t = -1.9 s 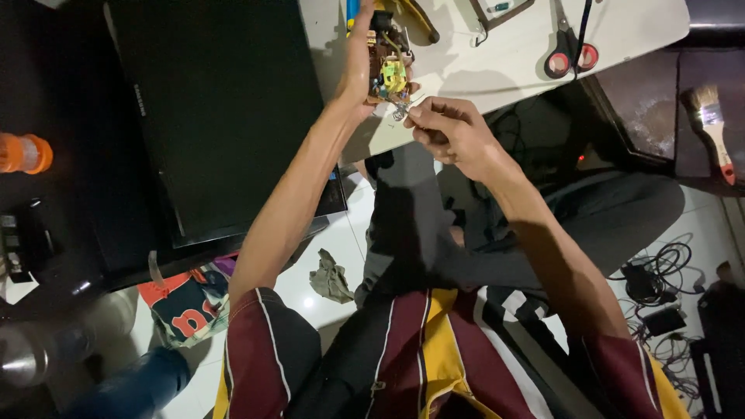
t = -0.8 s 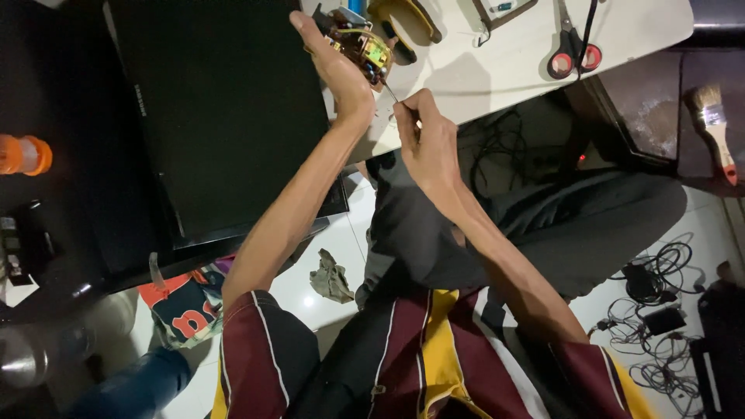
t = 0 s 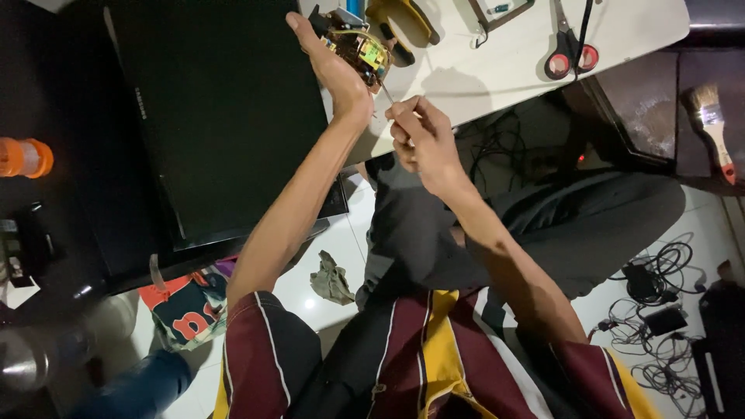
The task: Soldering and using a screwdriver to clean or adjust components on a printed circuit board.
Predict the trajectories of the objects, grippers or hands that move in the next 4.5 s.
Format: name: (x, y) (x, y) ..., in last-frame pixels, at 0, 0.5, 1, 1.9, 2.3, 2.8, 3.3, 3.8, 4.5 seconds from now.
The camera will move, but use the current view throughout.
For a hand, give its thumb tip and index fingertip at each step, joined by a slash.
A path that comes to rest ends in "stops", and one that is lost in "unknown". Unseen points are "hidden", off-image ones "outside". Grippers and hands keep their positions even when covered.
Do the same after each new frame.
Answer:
brown circuit board with yellow transformer: (355, 48) (365, 47) (372, 48) (385, 58) (390, 59) (381, 54) (389, 55) stops
small screwdriver with orange and dark handle: (400, 119) (416, 114) (429, 104) (423, 115) (422, 117) (432, 107) (409, 102) (427, 94) (422, 102)
left hand: (297, 31)/(318, 5) (313, 25)/(320, 2) (332, 8)/(378, 31) (364, 6)/(403, 38) (371, 9)/(411, 49) (350, 9)/(392, 21) (368, 26)/outside (378, 23)/outside (383, 43)/outside
right hand: (398, 107)/(394, 118) (409, 111)/(410, 121) (416, 102)/(421, 109) (418, 105)/(414, 102) (406, 115)/(403, 125) (422, 110)/(436, 112) (390, 106)/(400, 90) (395, 104)/(403, 103) (393, 109)/(403, 106)

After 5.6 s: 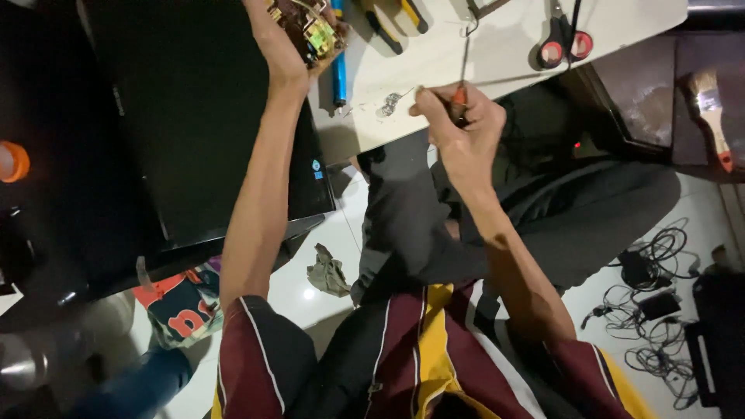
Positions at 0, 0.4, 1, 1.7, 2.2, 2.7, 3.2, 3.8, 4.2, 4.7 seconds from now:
brown circuit board with yellow transformer: (310, 26) (328, 29) (326, 29) (331, 37) (341, 41) (348, 45) (355, 48) (348, 43) stops
small screwdriver with orange and dark handle: (461, 88) (461, 97) (471, 100) (484, 49) (393, 124) (375, 117) (375, 117) (391, 113) (388, 115) (382, 113)
small teal capacitor: hidden (425, 100) (439, 96) (468, 41) (465, 47) stops
left hand: outside outside outside outside (292, 0)/outside (322, 23)/outside (320, 22)/outside (308, 6)/outside (313, 9)/(362, 5) (308, 6)/(357, 19)
right hand: (422, 95)/(420, 99) (432, 100)/(417, 100) (444, 103)/(429, 88) (468, 52)/(476, 31) (380, 103)/(369, 90) (365, 91)/(368, 93) (371, 104)/(360, 89) (388, 119)/(388, 105) (387, 119)/(377, 99) (386, 126)/(367, 101)

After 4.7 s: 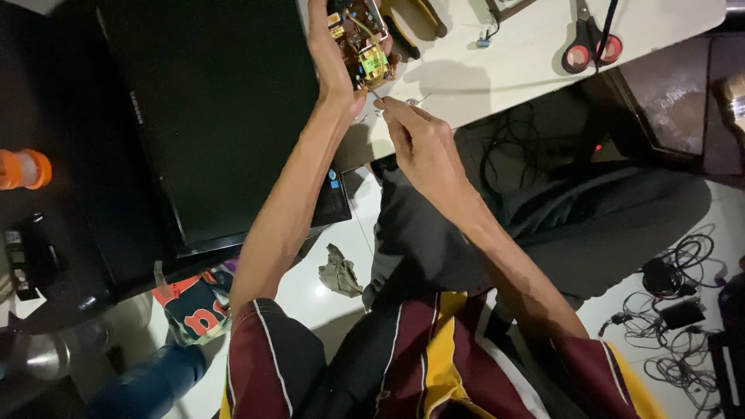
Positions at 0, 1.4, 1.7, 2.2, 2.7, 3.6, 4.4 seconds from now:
small screwdriver with orange and dark handle: (393, 114) (403, 111) (405, 112) (399, 107) (409, 104) (420, 107) (401, 100)
left hand: (320, 3)/(370, 15) (324, 5)/(353, 0) (319, 5)/outside (334, 1)/outside (324, 34)/outside (297, 7)/outside (305, 9)/outside
right hand: (397, 127)/(378, 102) (394, 110)/(394, 106) (394, 109)/(393, 102) (408, 115)/(388, 101) (381, 102)/(389, 87) (408, 104)/(409, 88) (404, 108)/(390, 81)

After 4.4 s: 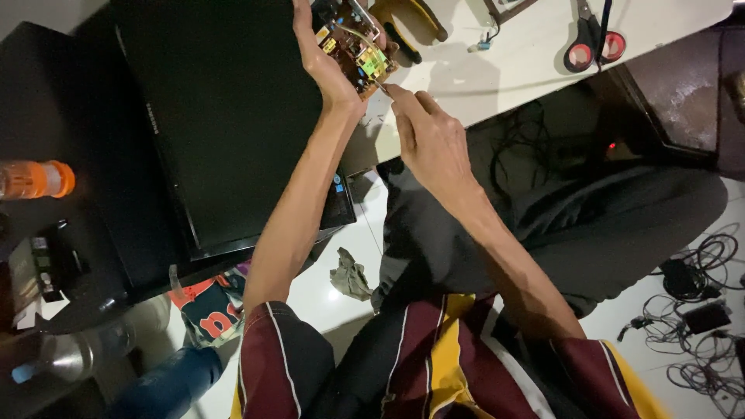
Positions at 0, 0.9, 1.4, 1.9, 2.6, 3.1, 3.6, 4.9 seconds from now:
small screwdriver with orange and dark handle: (399, 106) (399, 109) (400, 109) (400, 110) (406, 113) (406, 112) (404, 120) (403, 125)
left hand: (305, 24)/outside (296, 28)/(341, 11) (296, 34)/outside (299, 39)/(339, 7) (302, 29)/outside (308, 31)/outside (301, 28)/outside (321, 23)/(388, 19)
right hand: (402, 114)/(388, 89) (377, 104)/(390, 89) (380, 104)/(389, 82) (379, 102)/(393, 79) (388, 100)/(397, 82) (395, 98)/(399, 94) (395, 112)/(399, 115) (395, 113)/(388, 84)

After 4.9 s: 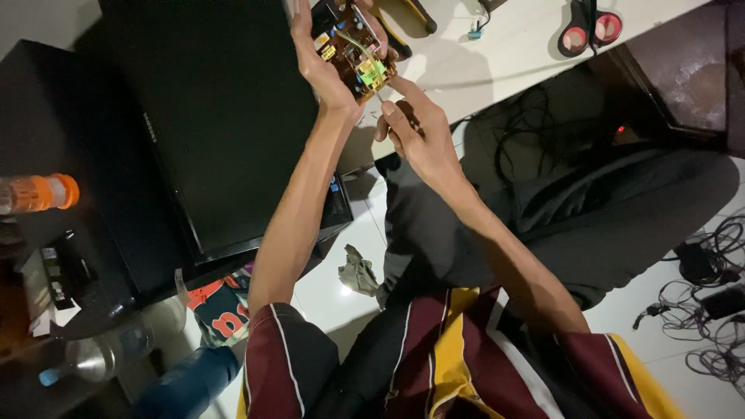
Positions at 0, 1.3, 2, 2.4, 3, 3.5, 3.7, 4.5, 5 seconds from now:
small screwdriver with orange and dark handle: (396, 119) (384, 115) (385, 111) (380, 120) (402, 108) stops
left hand: (303, 20)/(373, 11) (291, 22)/(345, 4) (287, 16)/(360, 12) (290, 14)/(352, 11) (292, 21)/(349, 8) (298, 32)/(318, 0) (289, 19)/(351, 17) (294, 23)/(346, 10) (297, 25)/outside
right hand: (386, 107)/(378, 78) (382, 116)/(374, 102) (389, 117)/(376, 96) (380, 122)/(370, 108) (385, 93)/(406, 45) (379, 96)/(392, 43) (386, 98)/(388, 49) (382, 95)/(386, 54) (378, 95)/(386, 55)

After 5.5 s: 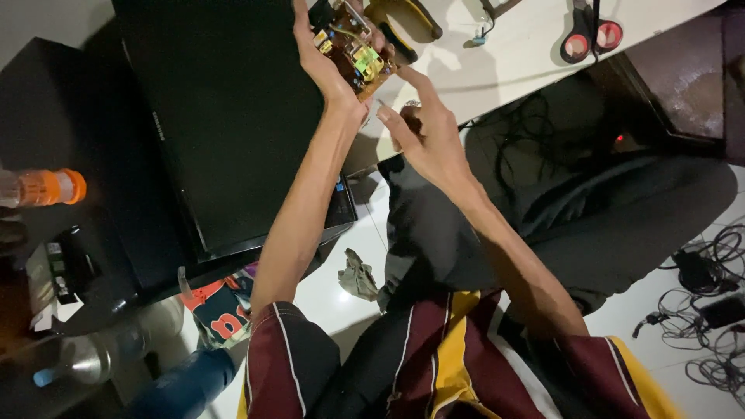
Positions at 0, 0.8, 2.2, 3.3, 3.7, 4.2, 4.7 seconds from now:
brown circuit board with yellow transformer: (352, 48) (359, 48) (362, 51) (358, 46) (367, 43) (373, 40) (364, 54)
small screwdriver with orange and dark handle: (403, 119) (392, 113) (395, 116) (420, 96) (435, 91) (437, 91) (414, 112)
left hand: (300, 18)/(361, 13) (314, 20)/(352, 1) (324, 35)/(325, 1) outside/(372, 7) outside/(380, 13) outside/(390, 4) (343, 11)/outside
right hand: (382, 113)/(395, 69) (387, 103)/(375, 84) (387, 100)/(379, 92) (396, 84)/(396, 74) (397, 78)/(400, 46) (406, 74)/(406, 51) (384, 98)/(388, 75)

